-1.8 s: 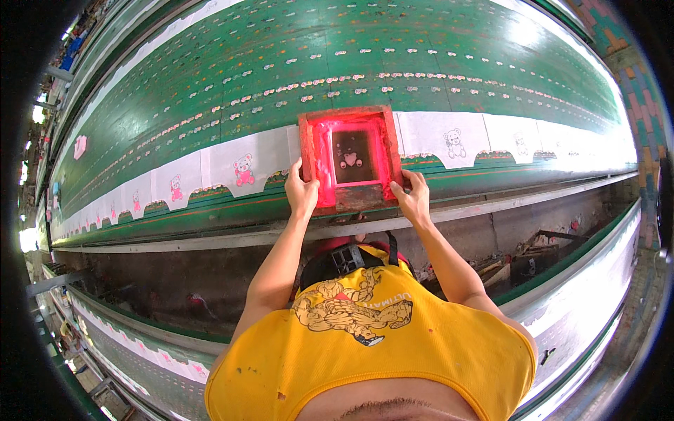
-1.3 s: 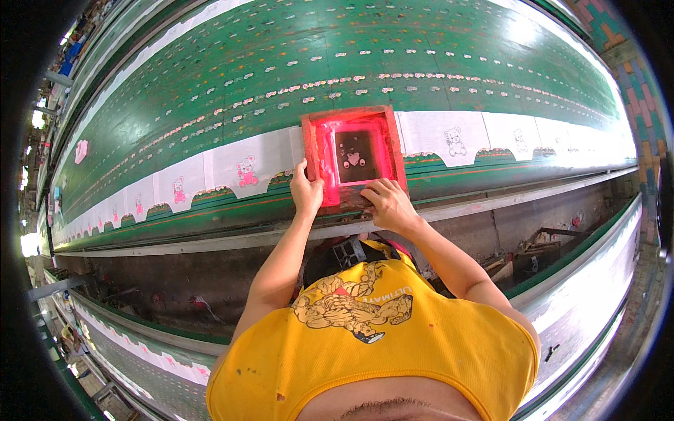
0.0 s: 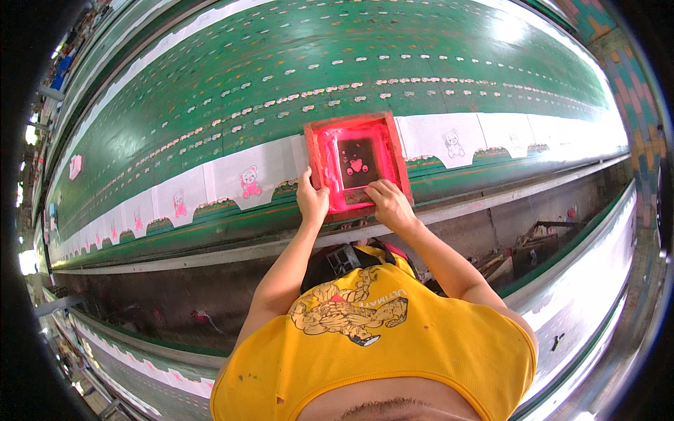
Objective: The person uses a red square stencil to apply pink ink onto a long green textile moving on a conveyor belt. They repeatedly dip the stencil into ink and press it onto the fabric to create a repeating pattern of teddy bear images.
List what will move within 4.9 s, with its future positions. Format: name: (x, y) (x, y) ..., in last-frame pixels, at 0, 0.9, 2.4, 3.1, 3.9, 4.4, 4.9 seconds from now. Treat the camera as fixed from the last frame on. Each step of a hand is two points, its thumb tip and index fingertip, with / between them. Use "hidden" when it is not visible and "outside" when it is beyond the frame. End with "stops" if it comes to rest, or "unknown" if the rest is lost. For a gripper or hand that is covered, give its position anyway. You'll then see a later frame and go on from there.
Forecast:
red wooden screen-printing frame: (356, 165) (419, 147) (441, 150) (442, 153) (452, 146) (502, 143) (507, 143)
small dark squeegee: (362, 195) (428, 183) (452, 183) (439, 130) (503, 172) stops
left hand: (321, 186)/(308, 169) (384, 170)/(371, 149) (411, 168)/(400, 150) (413, 169)/(402, 152) (425, 163)/(415, 144) (479, 156)/(470, 139) (482, 159)/(473, 139)
right hand: (377, 202)/(369, 191) (461, 167)/(464, 157) (470, 188)/(464, 176) (451, 134)/(450, 127) (486, 167)/(485, 165) (529, 161)/(527, 158) (532, 164)/(533, 155)

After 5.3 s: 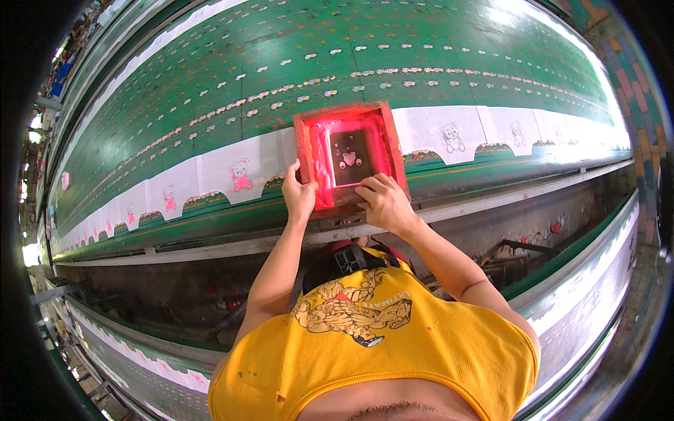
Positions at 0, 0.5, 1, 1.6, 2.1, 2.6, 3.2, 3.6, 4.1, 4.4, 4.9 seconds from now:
red wooden screen-printing frame: (350, 158) (349, 158) (349, 159) (351, 156) (429, 140) (445, 145) (440, 148) (442, 146) (442, 147) (441, 146) (479, 135)
small dark squeegee: (354, 195) (354, 172) (352, 140) (422, 181) (422, 181) (422, 181) (418, 179) (411, 136) (416, 164) (417, 187) (442, 182)
left hand: (311, 182)/(298, 161) (312, 183)/(299, 162) (314, 181)/(301, 162) (314, 179)/(301, 156) (394, 163)/(379, 140) (409, 164)/(396, 142) (409, 167)/(396, 148) (410, 164)/(398, 145) (411, 165)/(399, 146) (410, 164)/(397, 144) (449, 155)/(435, 132)
right hand: (366, 204)/(359, 190) (367, 175)/(357, 164) (361, 155)/(355, 146) (406, 166)/(411, 160) (476, 153)/(475, 151) (485, 159)/(484, 153) (466, 180)/(461, 169) (460, 143)/(455, 135) (463, 157)/(457, 146) (470, 186)/(472, 168) (513, 159)/(512, 150)

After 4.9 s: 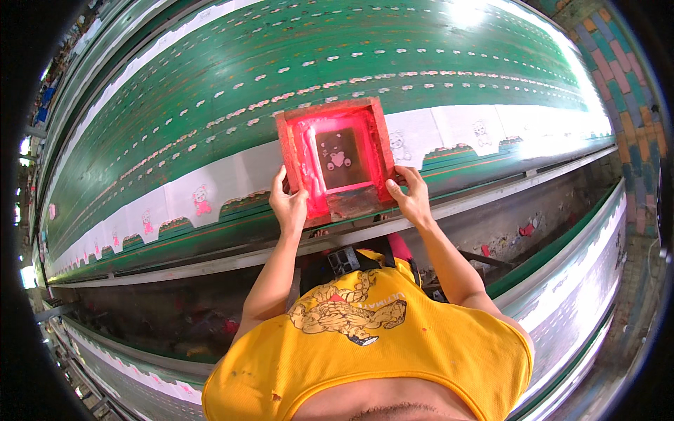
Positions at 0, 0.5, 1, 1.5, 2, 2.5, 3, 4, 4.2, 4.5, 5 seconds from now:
red wooden screen-printing frame: (337, 160) (392, 154) (393, 155) (391, 156) (392, 156) (391, 155) (391, 156) (406, 148) (438, 142) (467, 139) (470, 140)
small dark squeegee: (352, 201) (352, 201) (352, 201) (376, 189) (364, 127) (377, 175) (383, 181) (473, 173) stops
left hand: (301, 188)/(285, 166) (356, 179)/(339, 158) (356, 180)/(339, 156) (357, 179)/(340, 158) (358, 178)/(342, 159) (357, 180)/(341, 160) (357, 179)/(341, 160) (375, 170)/(360, 146) (409, 161)/(396, 138) (442, 158)/(430, 137) (442, 158)/(431, 138)
right hand: (386, 181)/(396, 168) (434, 171)/(440, 159) (433, 176)/(440, 162) (414, 188)/(408, 180) (391, 128)/(387, 120) (412, 165)/(406, 159) (409, 178)/(404, 172) (451, 163)/(450, 159) (476, 158)/(475, 153) (499, 153)/(498, 149) (502, 156)/(502, 149)

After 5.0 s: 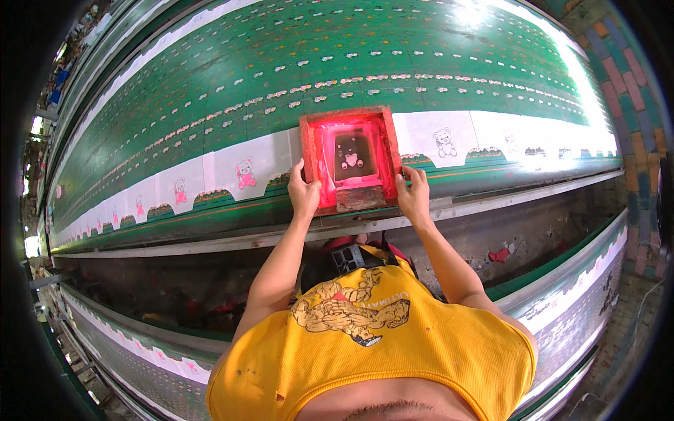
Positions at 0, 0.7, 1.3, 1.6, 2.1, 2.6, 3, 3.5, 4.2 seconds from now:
red wooden screen-printing frame: (350, 160) (353, 161) (352, 160) (351, 161) (353, 159) (382, 151) (434, 149) (428, 148) (352, 168)
small dark squeegee: (359, 197) (356, 197) (346, 132) (351, 182) (354, 197) (468, 180) stops
left hand: (313, 180)/(302, 159) (315, 181)/(304, 163) (317, 181)/(305, 162) (316, 181)/(304, 162) (317, 179)/(305, 161) (346, 171)/(335, 152) (401, 165)/(390, 147) (391, 169)/(379, 148) (326, 206)/(297, 189)
right hand: (393, 179)/(401, 170) (371, 201)/(365, 190) (360, 135)/(355, 129) (367, 186)/(361, 177) (374, 200)/(374, 185) (428, 175)/(433, 169) (473, 172)/(475, 165) (468, 176)/(469, 167) (425, 159)/(428, 142)

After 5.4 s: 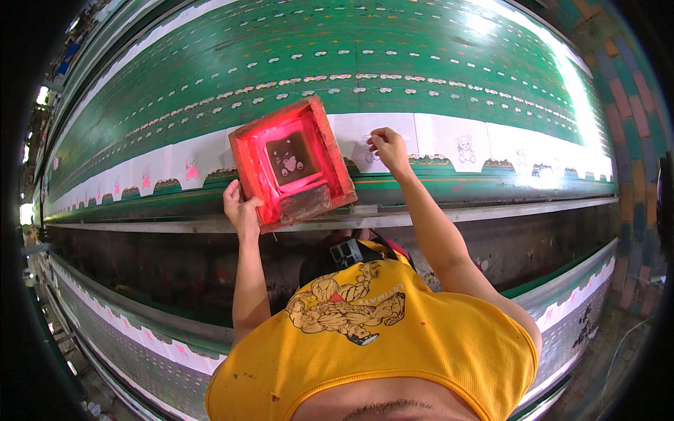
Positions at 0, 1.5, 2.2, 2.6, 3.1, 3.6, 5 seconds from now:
red wooden screen-printing frame: (292, 163) (371, 155) (372, 155) (373, 156) (375, 153) (373, 152) (449, 155)
small dark squeegee: (304, 202) (304, 202) (373, 139) (375, 136) (374, 183) (379, 191) (458, 184)
left hand: (258, 198)/(237, 179) (334, 172)/(323, 150) (336, 171)/(325, 150) (336, 172)/(325, 149) (338, 168)/(326, 147) (338, 170)/(326, 146) (419, 167)/(408, 146)
right hand: (373, 136)/(370, 135) (404, 189)/(410, 175) (382, 145)/(380, 139) (386, 145)/(380, 137) (389, 192)/(381, 179) (416, 176)/(424, 172) (466, 196)/(466, 183)

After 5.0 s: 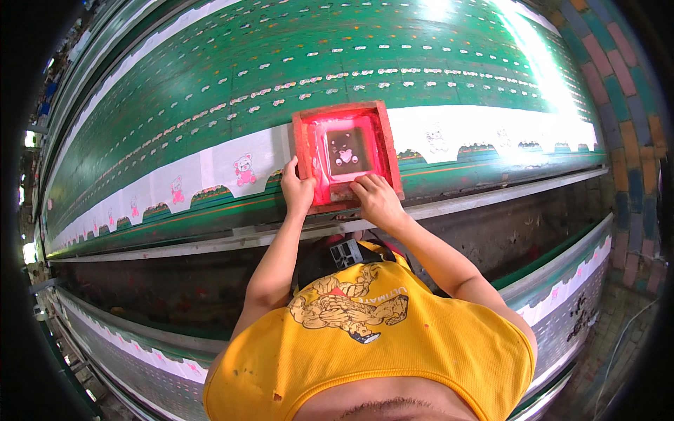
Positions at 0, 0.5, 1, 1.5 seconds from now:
small dark squeegee: (349, 189) (338, 124) (345, 176) (355, 192)
right hand: (359, 202)/(354, 188) (353, 129)/(347, 122) (362, 183)/(354, 172) (381, 176)/(401, 164)

